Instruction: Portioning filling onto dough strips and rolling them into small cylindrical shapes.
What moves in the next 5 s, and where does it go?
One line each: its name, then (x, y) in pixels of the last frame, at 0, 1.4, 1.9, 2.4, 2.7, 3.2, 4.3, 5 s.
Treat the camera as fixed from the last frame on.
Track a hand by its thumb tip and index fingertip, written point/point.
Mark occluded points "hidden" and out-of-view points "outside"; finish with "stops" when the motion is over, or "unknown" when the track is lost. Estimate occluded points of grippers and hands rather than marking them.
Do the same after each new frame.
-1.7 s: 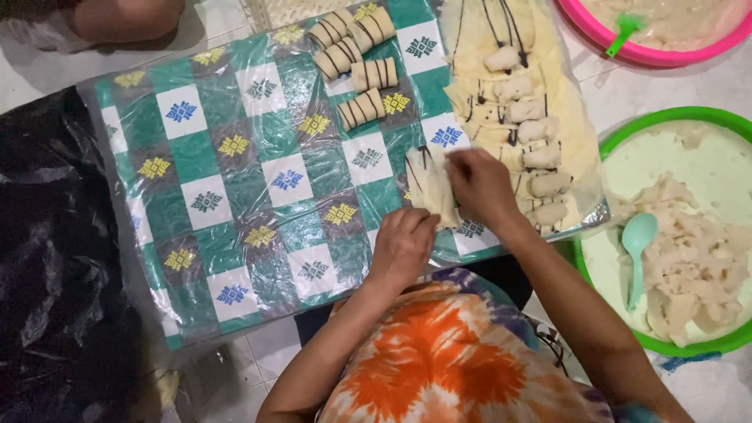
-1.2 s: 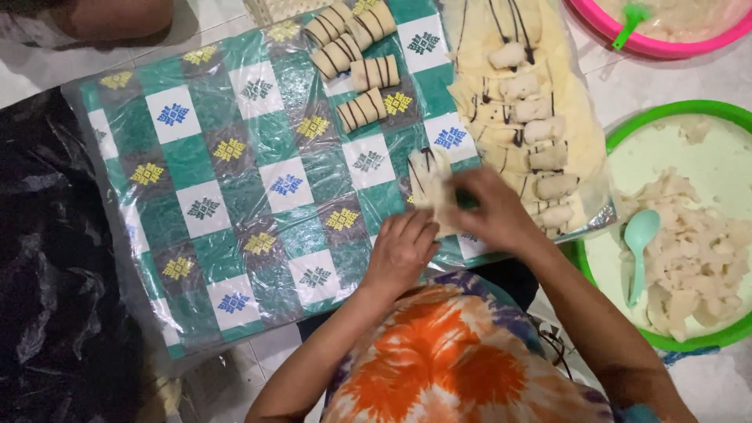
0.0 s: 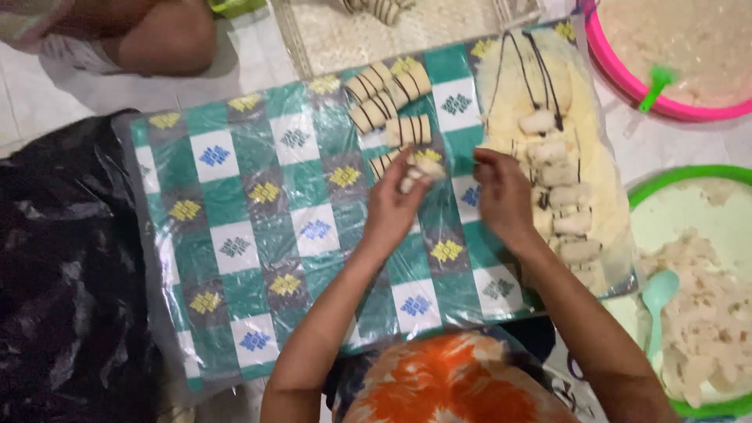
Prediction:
board with green checkered cover: (376, 206) (376, 206) (376, 206) (376, 206) (376, 186) (376, 208) (404, 212) (404, 212)
cream plastic crate: (394, 29) (394, 29) (394, 29) outside outside stops
striped dough wrapper with filling: (535, 106) (535, 106) (535, 106) (535, 106) (535, 106) (535, 106) (530, 123) (545, 128)
left hand: (434, 182)/(413, 147) (414, 116)/(406, 91) (342, 66)/(347, 56) outside (380, 80)/(352, 39) (438, 219)/(420, 175) (518, 127)/(514, 113) (496, 132)/(479, 131)
right hand: (483, 169)/(474, 156) (420, 37)/(421, 23) (645, 154)/(633, 151) (621, 140)/(607, 137) (616, 171)/(593, 198) (630, 208)/(585, 224) (538, 127)/(543, 124) (602, 137)/(597, 126)

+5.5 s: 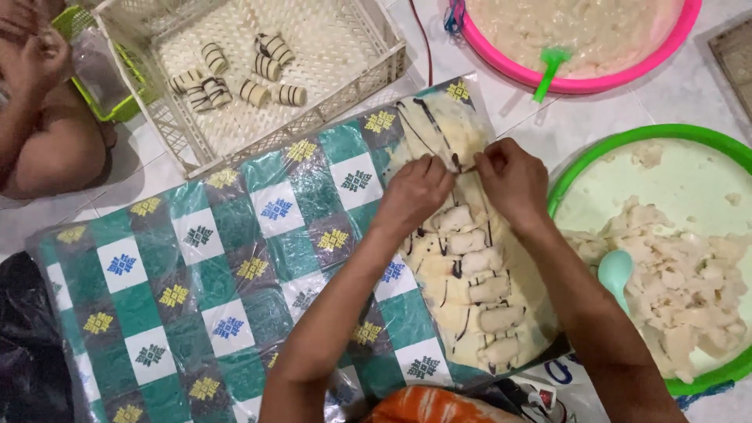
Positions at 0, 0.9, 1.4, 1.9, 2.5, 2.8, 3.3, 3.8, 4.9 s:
striped dough wrapper with filling: (444, 147) (426, 147) (440, 141) (438, 101) (260, 81) hidden hidden hidden hidden
striped dough wrapper with filling: (452, 217) (452, 217) (452, 217) (452, 217) (452, 217) (442, 203) (447, 183) (460, 195) (439, 173)
left hand: (450, 173)/(442, 169) (427, 172)/(432, 162) (441, 170)/(434, 154) (425, 107)/(427, 73) (419, 184)/(414, 191) (433, 219)/(426, 226) (464, 217)/(456, 184) (419, 201)/(408, 168) (444, 201)/(448, 193)
right hand: (475, 159)/(487, 157) (425, 113)/(424, 107) (453, 173)/(451, 142) (456, 85)/(447, 78) (492, 211)/(487, 205) (465, 215)/(472, 207) (474, 180)/(477, 168) (508, 194)/(504, 169) (452, 145)/(453, 132)

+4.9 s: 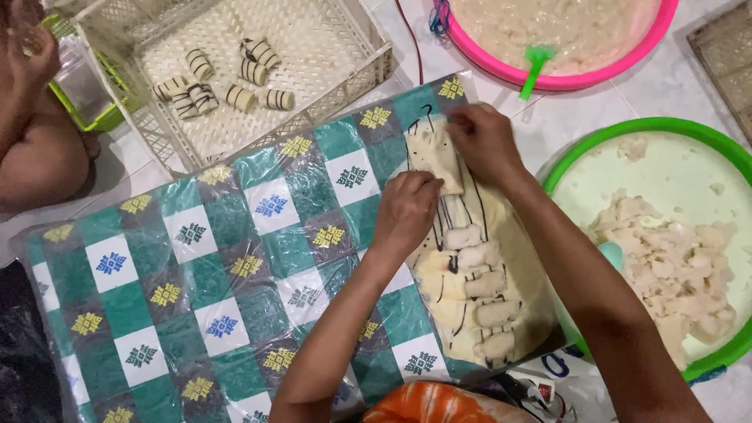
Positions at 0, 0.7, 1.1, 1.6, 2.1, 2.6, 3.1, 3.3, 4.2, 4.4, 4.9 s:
striped dough wrapper with filling: (435, 159) (442, 158) (436, 128) (427, 67) (260, 59) hidden hidden hidden hidden hidden hidden
striped dough wrapper with filling: (463, 236) (463, 236) (463, 236) (463, 236) (474, 204) (482, 214) (477, 215) (475, 205) (481, 205) (477, 206) (470, 201)
left hand: (440, 187)/(444, 179) (438, 183)/(439, 165) (435, 148)/(433, 98) (415, 78)/(428, 42) (454, 220)/(447, 226) (447, 217)/(448, 219) (446, 209)/(453, 206) (448, 205)/(459, 199) (481, 231)/(472, 185) (478, 237)/(449, 197) (425, 210)/(419, 231)
right hand: (448, 130)/(449, 116) (445, 196)/(452, 155) (447, 131)/(446, 111) (477, 98)/(472, 84) (507, 212)/(497, 208) (506, 195)/(500, 193) (500, 181)/(493, 181) (501, 175)/(492, 177) (505, 218)/(490, 183) (491, 219)/(489, 188) (499, 191)/(516, 200)

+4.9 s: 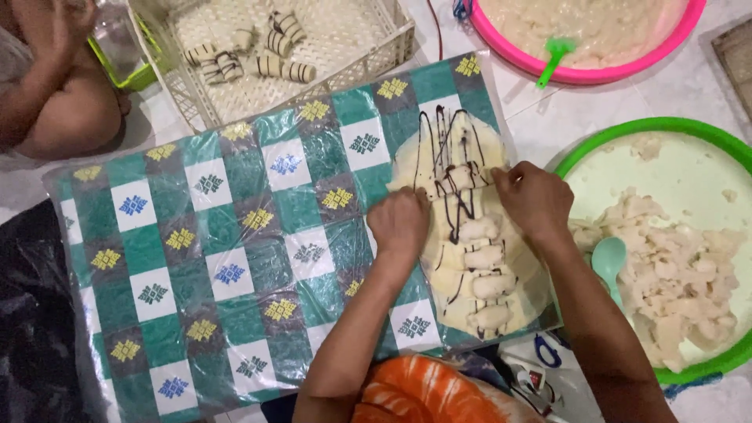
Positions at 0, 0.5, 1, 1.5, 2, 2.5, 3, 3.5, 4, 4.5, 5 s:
striped dough wrapper with filling: (458, 174) (454, 168) (432, 172) (423, 169) (422, 150) (434, 142) (443, 153) (442, 145) (433, 127) (400, 63) hidden
left hand: (420, 190)/(413, 210) (473, 211)/(461, 206) (436, 209)/(443, 189) (432, 211)/(445, 177) (448, 181)/(455, 171) (440, 179)/(444, 166) (451, 195)/(449, 169) (435, 166)/(434, 119) (422, 150)/(390, 105) (412, 71)/(398, 34) (456, 215)/(449, 219)
right hand: (492, 175)/(510, 187) (492, 183)/(497, 181) (450, 217)/(456, 209) (445, 214)/(449, 208) (441, 138)/(436, 131) (431, 117)/(429, 107) (459, 196)/(459, 160) (447, 148)/(448, 131) (437, 133)/(441, 109) (528, 147)/(518, 140) (495, 212)/(489, 215)

